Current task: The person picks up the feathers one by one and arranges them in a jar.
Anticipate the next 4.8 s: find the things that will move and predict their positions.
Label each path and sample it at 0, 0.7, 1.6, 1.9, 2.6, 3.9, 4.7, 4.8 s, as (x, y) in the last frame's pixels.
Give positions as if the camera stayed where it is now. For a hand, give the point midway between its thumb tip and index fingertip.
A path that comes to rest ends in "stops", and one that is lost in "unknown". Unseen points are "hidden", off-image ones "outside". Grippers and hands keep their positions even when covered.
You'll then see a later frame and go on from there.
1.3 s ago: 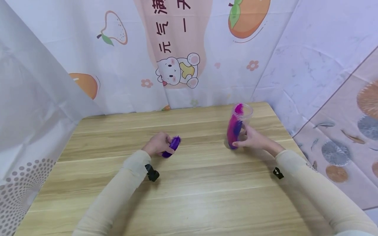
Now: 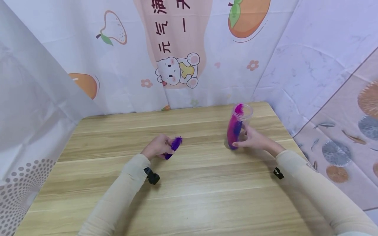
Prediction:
purple feather: (173, 147) (174, 147) (174, 148) (174, 148) (174, 147) (181, 138) (184, 136) (188, 133)
left hand: (172, 151) (172, 152) (172, 152) (172, 152) (172, 151) (180, 142) (185, 138) (186, 138)

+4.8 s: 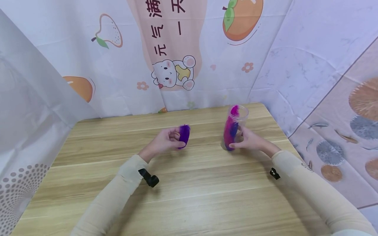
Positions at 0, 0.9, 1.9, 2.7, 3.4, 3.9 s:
purple feather: (184, 135) (203, 129) (219, 118) (233, 105) (239, 98) (237, 100)
left hand: (183, 140) (201, 134) (221, 123) (237, 110) (241, 103) (241, 103)

